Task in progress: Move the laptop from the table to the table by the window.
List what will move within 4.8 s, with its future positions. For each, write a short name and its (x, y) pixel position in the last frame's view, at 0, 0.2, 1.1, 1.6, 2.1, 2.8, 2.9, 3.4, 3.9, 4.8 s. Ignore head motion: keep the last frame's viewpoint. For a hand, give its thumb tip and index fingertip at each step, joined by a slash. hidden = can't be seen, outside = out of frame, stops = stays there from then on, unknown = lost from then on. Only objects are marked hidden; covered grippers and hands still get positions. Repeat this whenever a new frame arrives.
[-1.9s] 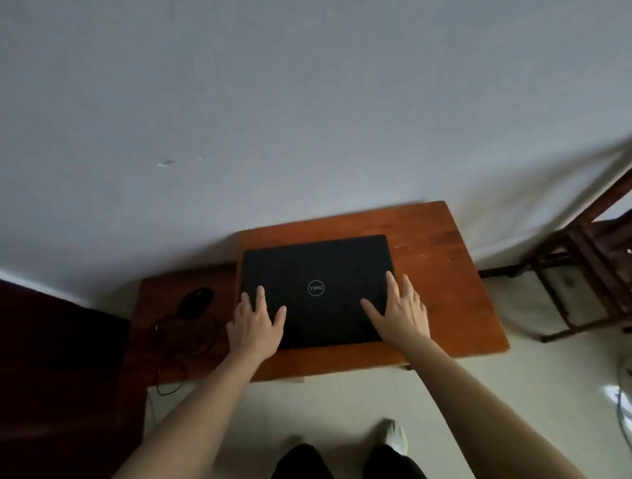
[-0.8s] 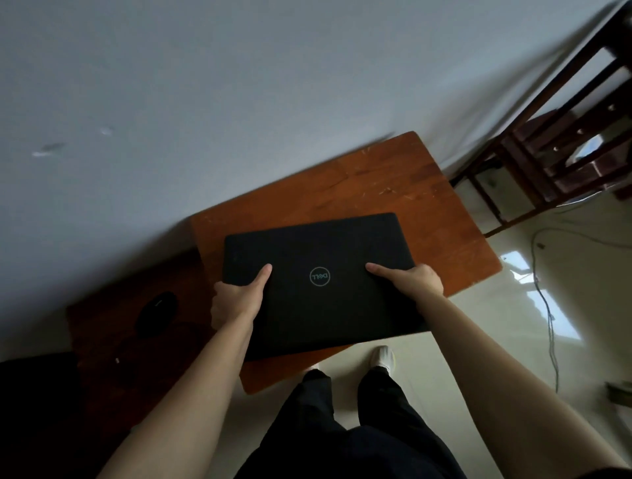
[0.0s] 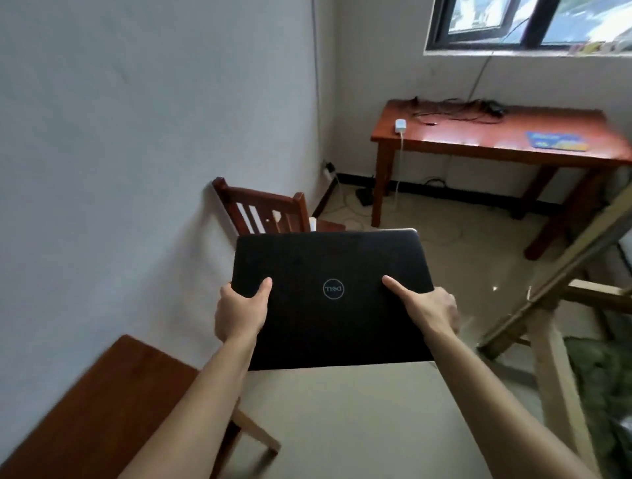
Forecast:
black Dell laptop: (334, 295) (404, 244) (496, 134) (514, 116) (492, 124) (486, 132) (486, 133) (488, 132) stops
left hand: (266, 277)/(241, 287) (344, 220)/(315, 226) (461, 111)/(444, 117) (489, 99)/(470, 108) (473, 112)/(453, 121) (473, 122)/(448, 129) (474, 123)/(448, 129) (475, 121)/(449, 127) (477, 123)/(450, 128) (464, 96)/(462, 101)
right hand: (386, 274)/(416, 296) (464, 228)/(483, 258) (541, 126)/(559, 155) (555, 106)/(569, 128) (526, 115)/(542, 130) (515, 126)/(527, 136) (515, 126)/(528, 136) (515, 126)/(531, 134) (515, 125)/(538, 132) (503, 106)/(505, 104)

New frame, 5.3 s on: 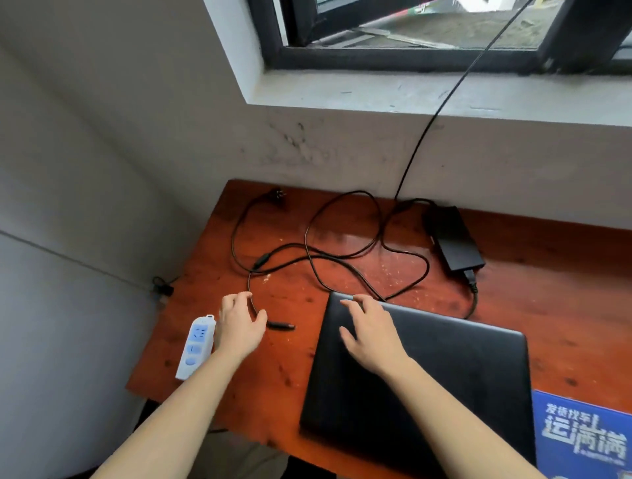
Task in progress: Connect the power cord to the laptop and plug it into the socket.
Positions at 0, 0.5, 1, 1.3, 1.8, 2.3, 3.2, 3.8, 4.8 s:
black power cord with adapter: (338, 254) (323, 256) (325, 246) (320, 247) (333, 245) (326, 249) (318, 246) stops
left hand: (262, 309)/(249, 295) (247, 242)/(228, 231) (241, 223)/(242, 223) (241, 228)/(239, 233) (281, 231)/(291, 230) (275, 285)/(273, 278) (303, 317)/(303, 306) (302, 306)/(308, 299) (314, 301)/(321, 297)
right hand: (343, 327)/(344, 299) (265, 327)/(277, 306) (282, 308)/(289, 313) (297, 258)/(288, 271) (335, 302)/(333, 300) (337, 322)/(341, 300) (349, 301)/(356, 291) (319, 333)/(349, 299) (322, 334)/(350, 299)

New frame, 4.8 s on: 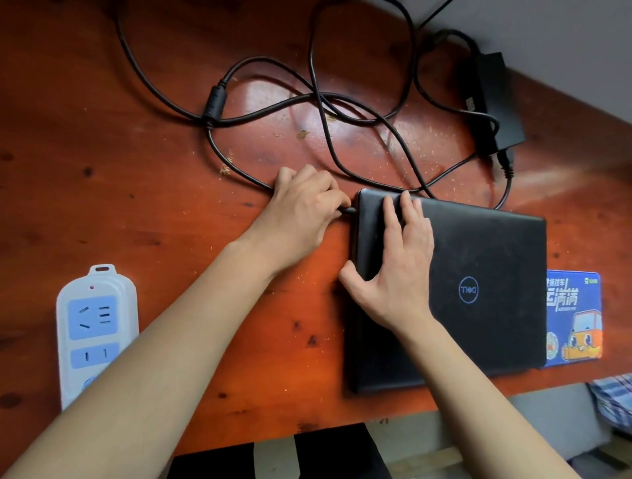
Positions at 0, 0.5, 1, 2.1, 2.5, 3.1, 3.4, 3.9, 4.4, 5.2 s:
black power cord with adapter: (318, 99) (320, 99) (324, 100) (350, 99) (350, 99) (349, 98) (496, 96) hidden (494, 160) (310, 149)
white and blue power strip: (96, 334) (96, 334) (96, 334) (96, 334) (96, 334) (96, 334) (96, 334) (96, 334) (96, 334) (106, 344)
left hand: (335, 209)/(343, 201) (323, 206)/(319, 202) (327, 203)/(321, 206) (240, 62)/(216, 57) (192, 11)/outside outside unknown
right hand: (349, 259)/(391, 201) (383, 230)/(392, 190) (384, 232)/(393, 193) (382, 234)/(394, 195) (382, 235)/(393, 194) (381, 236)/(388, 196) (423, 211)/(419, 172) unknown

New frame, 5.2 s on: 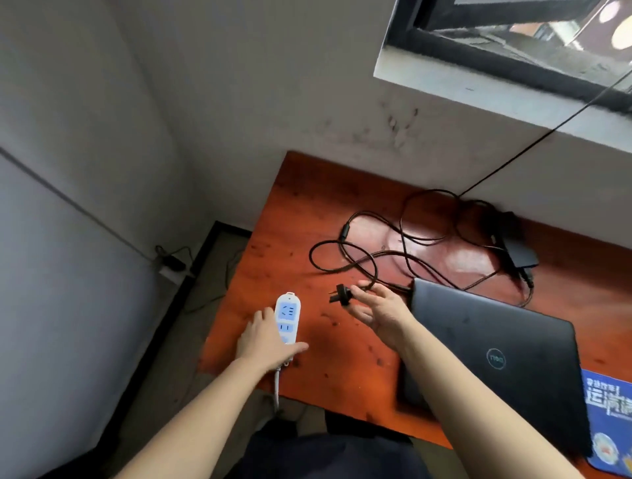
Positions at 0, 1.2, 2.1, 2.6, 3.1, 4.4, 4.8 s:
black power cord with adapter: (385, 253) (384, 241) (388, 239) (388, 237) (388, 236) (374, 239) (369, 240)
white and blue power strip: (286, 323) (290, 306) (298, 319) (297, 310) (298, 307) (285, 320) (284, 318)
left hand: (308, 343)/(272, 321) (301, 326)/(278, 312) (305, 347)/(301, 309) (297, 340)/(303, 301) (304, 340)/(301, 302) (293, 344)/(277, 322) (293, 343)/(278, 322)
right hand: (350, 288)/(352, 284) (323, 313)/(324, 305) (328, 316)/(328, 304) (327, 307)/(325, 297) (328, 303)/(325, 292) (306, 296)/(306, 292) (295, 299)/(304, 301)

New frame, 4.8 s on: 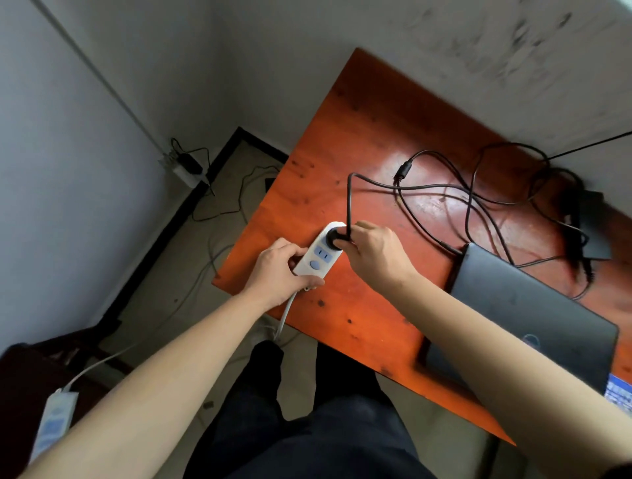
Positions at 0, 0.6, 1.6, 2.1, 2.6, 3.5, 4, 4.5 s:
black power cord with adapter: (434, 188) (441, 187) (461, 191) (480, 196) (526, 205) (508, 204) (495, 185) (472, 174)
white and blue power strip: (321, 254) (318, 255) (324, 253) (333, 251) (347, 251) (319, 254) (322, 236) (313, 237)
left hand: (324, 282)/(309, 255) (322, 282)/(305, 256) (329, 285)/(312, 255) (334, 286)/(323, 253) (353, 202)/(386, 252) (327, 213)/(322, 234) (328, 262)/(317, 221) (317, 264)/(298, 232)
right hand: (339, 236)/(347, 240) (328, 224)/(343, 235) (361, 248)/(355, 240) (385, 248)/(372, 267) (413, 239)/(399, 279) (436, 214)/(407, 238) (373, 193)/(377, 196) (332, 218)/(337, 221)

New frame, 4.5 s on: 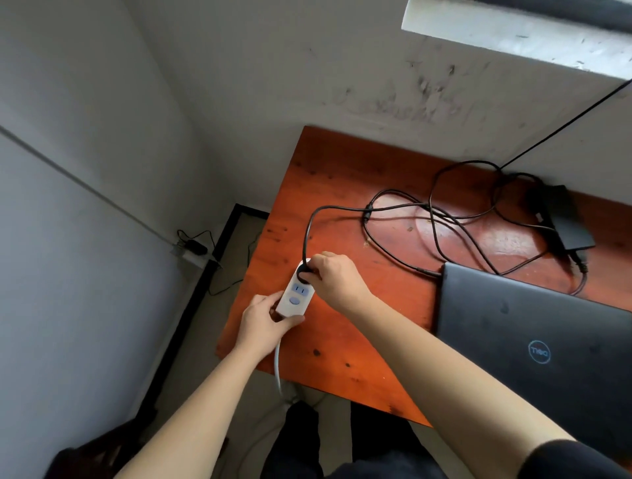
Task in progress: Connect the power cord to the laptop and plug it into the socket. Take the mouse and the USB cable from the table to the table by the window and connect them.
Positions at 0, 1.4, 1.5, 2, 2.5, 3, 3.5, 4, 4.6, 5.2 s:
black power cord with adapter: (415, 206) (490, 290) (490, 290) hidden hidden hidden hidden hidden hidden hidden
white and blue power strip: (297, 291) (370, 399) (370, 399) hidden hidden hidden hidden hidden hidden hidden
left hand: (304, 316)/(284, 290) outside outside unknown
right hand: (306, 272)/(312, 273) (245, 391)/(227, 321) outside/(93, 469) unknown

